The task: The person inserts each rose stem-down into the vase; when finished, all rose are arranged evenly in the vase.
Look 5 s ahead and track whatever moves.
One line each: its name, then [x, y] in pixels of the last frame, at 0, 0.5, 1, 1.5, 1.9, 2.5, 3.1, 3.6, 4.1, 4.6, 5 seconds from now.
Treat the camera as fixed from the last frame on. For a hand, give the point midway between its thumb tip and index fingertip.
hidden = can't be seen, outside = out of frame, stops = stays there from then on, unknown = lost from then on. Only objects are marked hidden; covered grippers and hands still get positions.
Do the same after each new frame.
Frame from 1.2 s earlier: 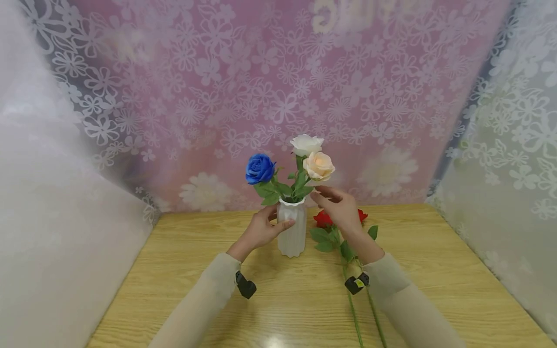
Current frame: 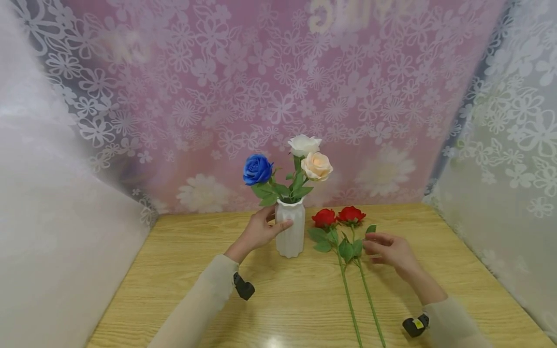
red rose: [351, 217] [351, 217] [350, 217] [353, 216] [355, 214] [356, 183] [404, 152] [456, 146] [464, 127] [454, 120] [395, 121]
right hand: [370, 238] [369, 253] [365, 261] [369, 261] [371, 258] [368, 239] [370, 213] [376, 187] [369, 167] [361, 167] [330, 178]

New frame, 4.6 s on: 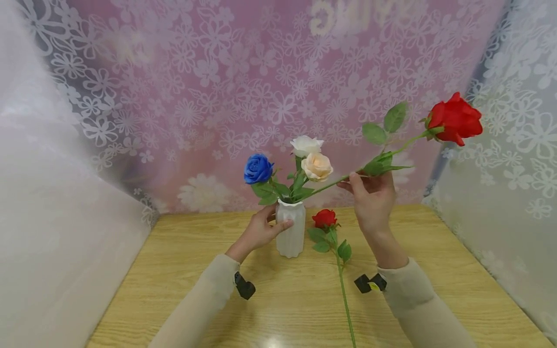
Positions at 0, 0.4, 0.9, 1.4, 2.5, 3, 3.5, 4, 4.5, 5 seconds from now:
red rose: [453, 121] [395, 122] [356, 131] [318, 132] [289, 142] stops
right hand: [361, 167] [330, 178] [314, 188] [302, 195] [295, 188] [293, 188] [317, 196] [350, 208] [352, 229] [347, 247]

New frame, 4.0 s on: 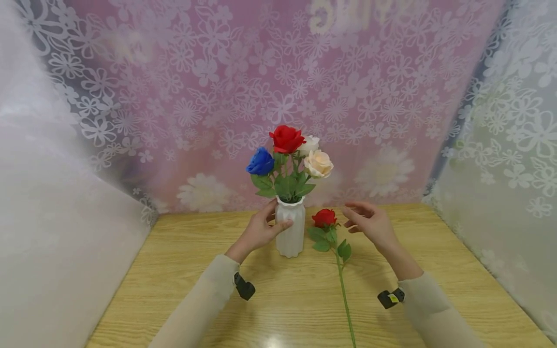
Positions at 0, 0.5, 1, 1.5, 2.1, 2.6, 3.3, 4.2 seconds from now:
red rose: [325, 218] [325, 218] [325, 218] [325, 218] [326, 217] [339, 207] [388, 166] [445, 146]
right hand: [349, 207] [352, 228] [347, 246] [345, 253] [343, 256] [352, 252] [363, 210] [380, 171]

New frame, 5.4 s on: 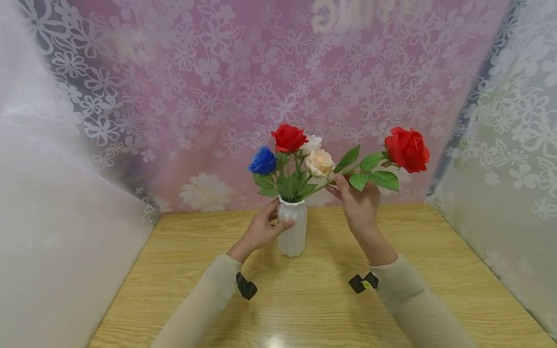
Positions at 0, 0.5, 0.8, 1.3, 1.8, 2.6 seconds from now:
red rose: [406, 150] [398, 143] [376, 143] [345, 147] [327, 158] [299, 159]
right hand: [344, 174] [337, 168] [329, 175] [316, 185] [308, 190] [308, 185]

